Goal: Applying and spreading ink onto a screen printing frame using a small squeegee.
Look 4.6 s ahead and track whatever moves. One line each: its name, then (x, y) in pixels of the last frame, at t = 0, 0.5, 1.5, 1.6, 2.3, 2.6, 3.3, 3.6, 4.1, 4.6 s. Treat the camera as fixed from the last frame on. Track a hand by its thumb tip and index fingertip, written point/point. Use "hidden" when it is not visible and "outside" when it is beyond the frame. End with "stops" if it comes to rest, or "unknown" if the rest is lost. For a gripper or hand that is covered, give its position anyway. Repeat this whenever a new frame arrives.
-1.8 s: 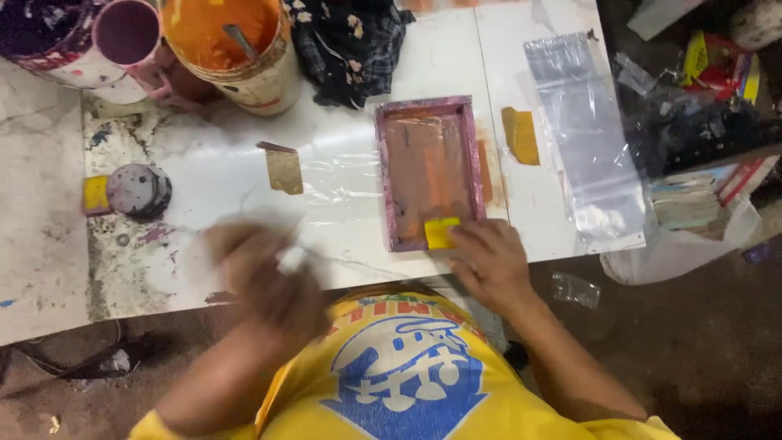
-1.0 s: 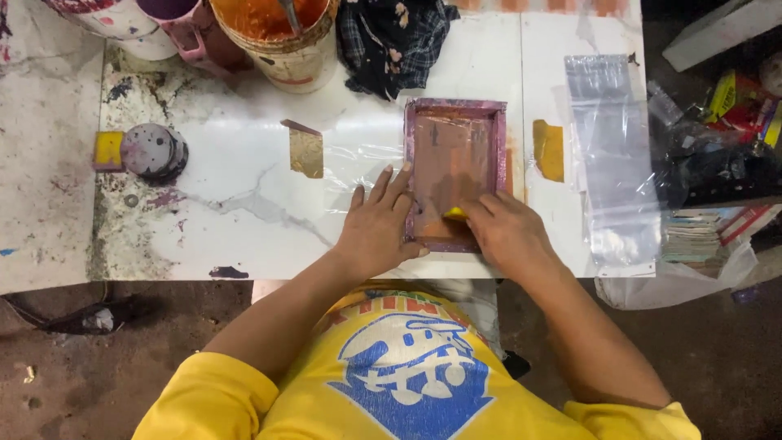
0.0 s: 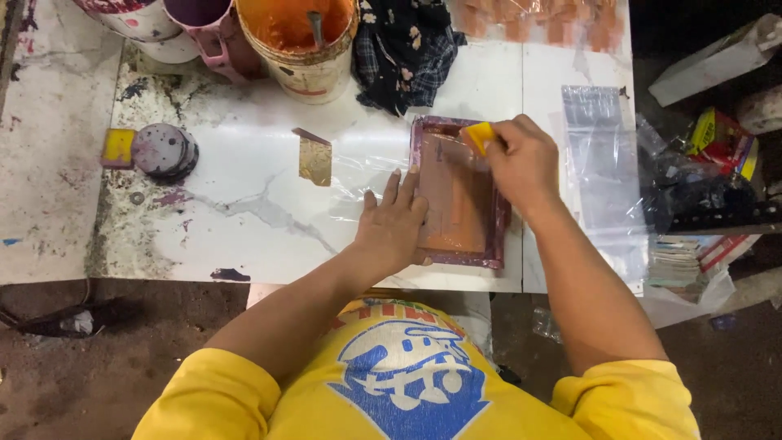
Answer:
small yellow squeegee: (479, 137) (474, 133) (471, 141) (468, 140) (458, 186) (454, 238) (454, 145) (437, 201) (458, 241) (456, 148)
left hand: (432, 258)/(420, 208) (427, 258)/(419, 209) (432, 253)/(421, 191) (433, 258)/(420, 192) (431, 260)/(419, 191) (431, 260)/(421, 192) (433, 261)/(419, 193) (430, 264)/(420, 180) (431, 263)/(420, 187) (433, 260)/(419, 188)
right hand: (488, 145)/(489, 134) (485, 141)/(483, 143) (479, 146)/(481, 144) (478, 148)/(478, 143) (468, 189)/(476, 200) (471, 242)/(467, 245) (461, 149)/(463, 148) (443, 203)/(449, 210) (475, 232)/(474, 241) (463, 154)/(470, 159)

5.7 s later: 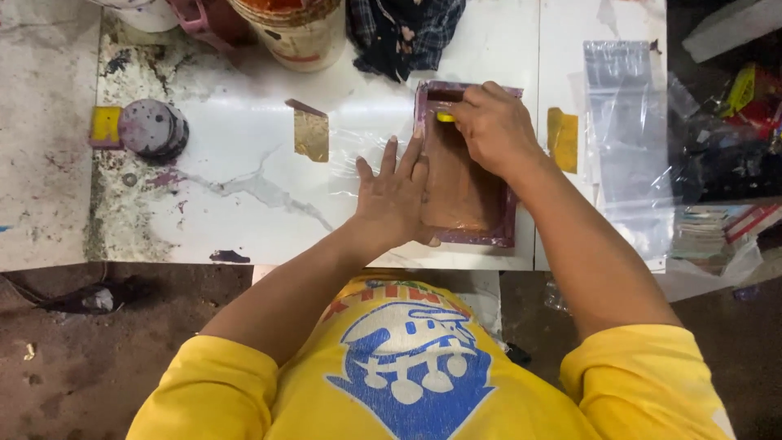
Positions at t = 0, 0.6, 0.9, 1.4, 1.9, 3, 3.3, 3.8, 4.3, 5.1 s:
small yellow squeegee: (447, 117) (459, 229) (473, 208) (463, 126) (479, 108) (461, 224) (473, 187) (466, 108) (472, 117) (461, 197)
right hand: (453, 113)/(459, 123) (476, 223)/(475, 229) (486, 210)/(486, 212) (469, 135)/(473, 131) (487, 118)/(487, 110) (469, 229)/(479, 233) (480, 193)/(482, 186) (474, 116)/(479, 114) (482, 117)/(483, 120) (474, 201)/(479, 206)

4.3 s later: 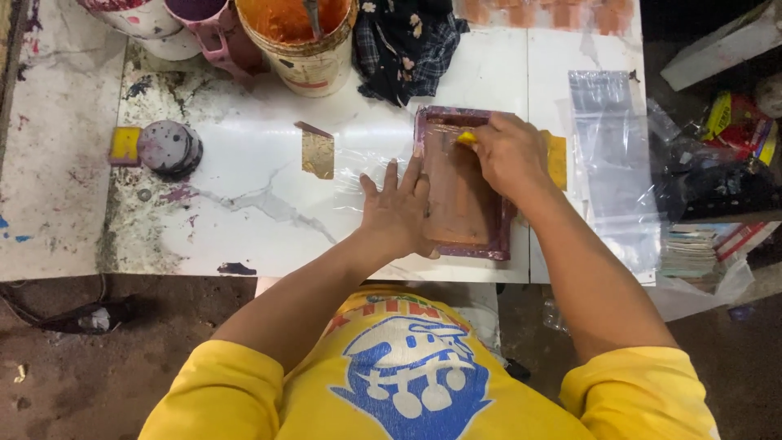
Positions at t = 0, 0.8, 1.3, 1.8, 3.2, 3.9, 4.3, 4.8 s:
small yellow squeegee: (468, 138) (459, 212) (472, 190) (467, 136) (460, 242) (469, 138) (462, 141) (446, 177)
right hand: (477, 138)/(478, 141) (471, 215)/(476, 221) (479, 197)/(481, 191) (470, 144)/(472, 139) (473, 251)/(476, 252) (472, 149)/(476, 141) (470, 142)/(475, 144) (454, 176)/(459, 185)

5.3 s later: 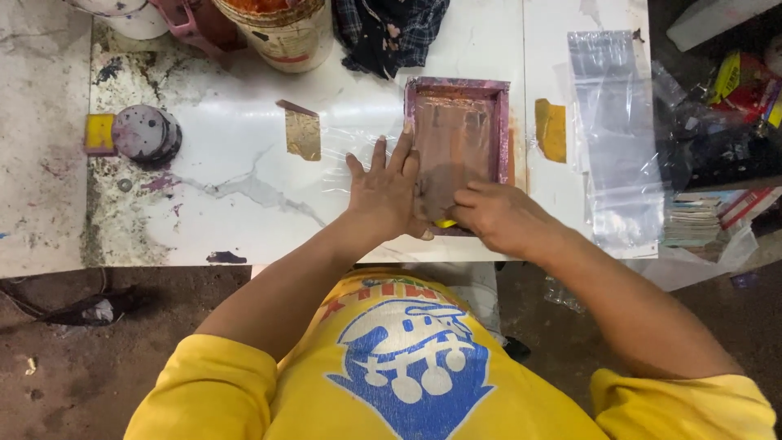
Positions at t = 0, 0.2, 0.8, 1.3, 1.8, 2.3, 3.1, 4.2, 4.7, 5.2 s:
small yellow squeegee: (447, 222) (461, 220) (458, 112) (455, 118) (461, 112) (451, 223) (457, 118) (446, 161) (452, 220) (462, 199)
right hand: (455, 215)/(460, 221) (477, 212)/(481, 222) (466, 121)/(466, 118) (461, 127)/(462, 126) (469, 116)/(468, 118) (465, 231)/(466, 232) (466, 126)/(466, 120) (452, 157)/(457, 167) (467, 220)/(471, 229) (471, 204)/(469, 205)

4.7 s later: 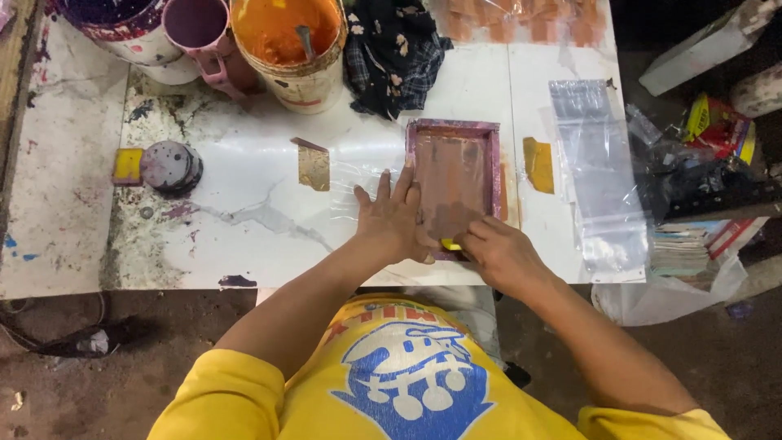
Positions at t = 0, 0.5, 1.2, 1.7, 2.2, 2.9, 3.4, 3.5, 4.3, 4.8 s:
small yellow squeegee: (451, 244) (459, 225) (451, 147) (450, 151) (461, 143) (464, 203) (440, 139) (442, 140) (461, 229) (447, 152)
right hand: (465, 244)/(469, 253) (468, 230)/(466, 231) (459, 154)/(461, 151) (458, 153)/(459, 155) (470, 145)/(472, 148) (473, 212)/(476, 210) (450, 139)/(449, 141) (451, 140)/(449, 141) (468, 230)/(470, 234) (456, 160)/(457, 157)

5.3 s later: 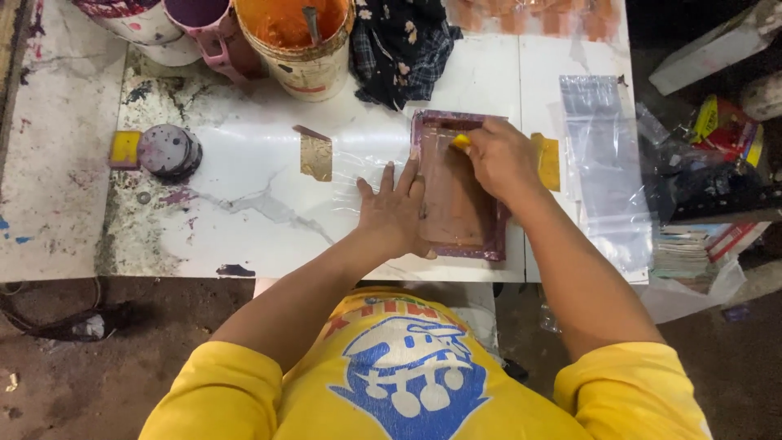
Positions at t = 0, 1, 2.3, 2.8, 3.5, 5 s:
small yellow squeegee: (462, 141) (457, 241) (461, 134) (459, 140) (456, 207) (464, 135)
right hand: (469, 146)/(470, 145) (460, 242)/(476, 247) (465, 139)/(469, 138) (468, 141)/(469, 143) (469, 208)/(471, 213) (469, 139)/(469, 137)

